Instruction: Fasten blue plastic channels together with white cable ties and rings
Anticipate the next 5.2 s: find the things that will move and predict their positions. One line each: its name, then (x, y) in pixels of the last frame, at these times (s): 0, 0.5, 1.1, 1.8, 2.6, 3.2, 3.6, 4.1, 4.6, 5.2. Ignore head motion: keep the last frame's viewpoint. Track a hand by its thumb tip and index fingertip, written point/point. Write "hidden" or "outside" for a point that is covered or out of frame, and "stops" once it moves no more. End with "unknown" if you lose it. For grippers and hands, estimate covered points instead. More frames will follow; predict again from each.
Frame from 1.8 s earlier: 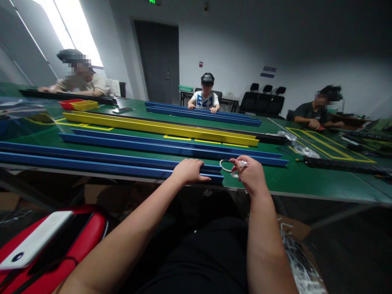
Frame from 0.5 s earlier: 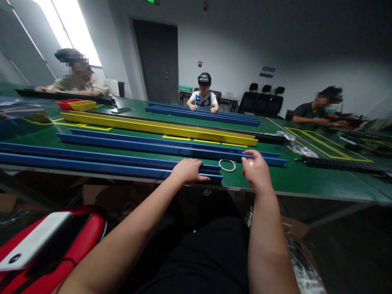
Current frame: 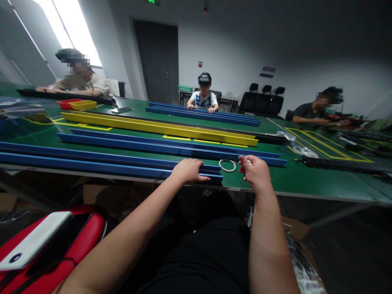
thin white strip: (247, 162) (251, 161) (241, 163) (230, 170) (228, 171) (293, 184) (262, 181) (257, 192) (243, 188) hidden
right hand: (240, 156)/(239, 164) (249, 160)/(244, 161) (246, 157)/(244, 154) (234, 164)/(234, 163) (233, 166)/(234, 166) (317, 178)/(302, 171) (297, 152)/(284, 157) (276, 153)/(262, 167) (241, 174)/(245, 178) unknown

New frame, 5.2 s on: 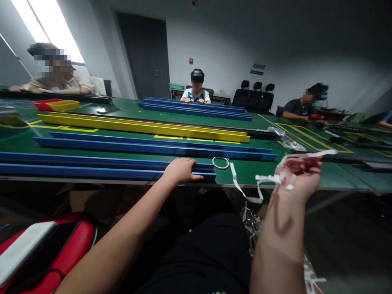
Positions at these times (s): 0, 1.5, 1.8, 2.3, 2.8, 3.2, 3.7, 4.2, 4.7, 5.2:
long blue plastic channel: (103, 168) (103, 168) (103, 168) (103, 168) (103, 168) (105, 168) (108, 168) (114, 168) (127, 168) (135, 170)
left hand: (203, 178)/(196, 165) (203, 178)/(196, 165) (203, 178)/(196, 165) (203, 178)/(196, 165) (203, 178)/(196, 165) (202, 178)/(199, 164) (192, 179)/(184, 166) (187, 179)/(184, 163) (205, 178)/(194, 169) (184, 181)/(182, 161)

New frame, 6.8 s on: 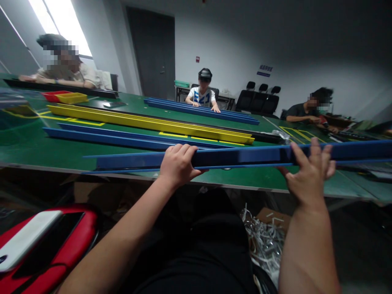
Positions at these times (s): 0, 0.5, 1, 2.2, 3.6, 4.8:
long blue plastic channel: (239, 157) (250, 162) (270, 136) (178, 148) (184, 170) (181, 169)
left hand: (204, 169)/(198, 151) (228, 176)/(217, 153) (247, 182)/(229, 148) (206, 171)/(203, 152) (203, 178)/(195, 163) (204, 179)/(195, 164)
right hand: (282, 163)/(293, 143) (249, 158)/(318, 157) (282, 132)/(367, 86) (212, 158)/(202, 151) (222, 155)/(223, 159) (225, 156)/(228, 163)

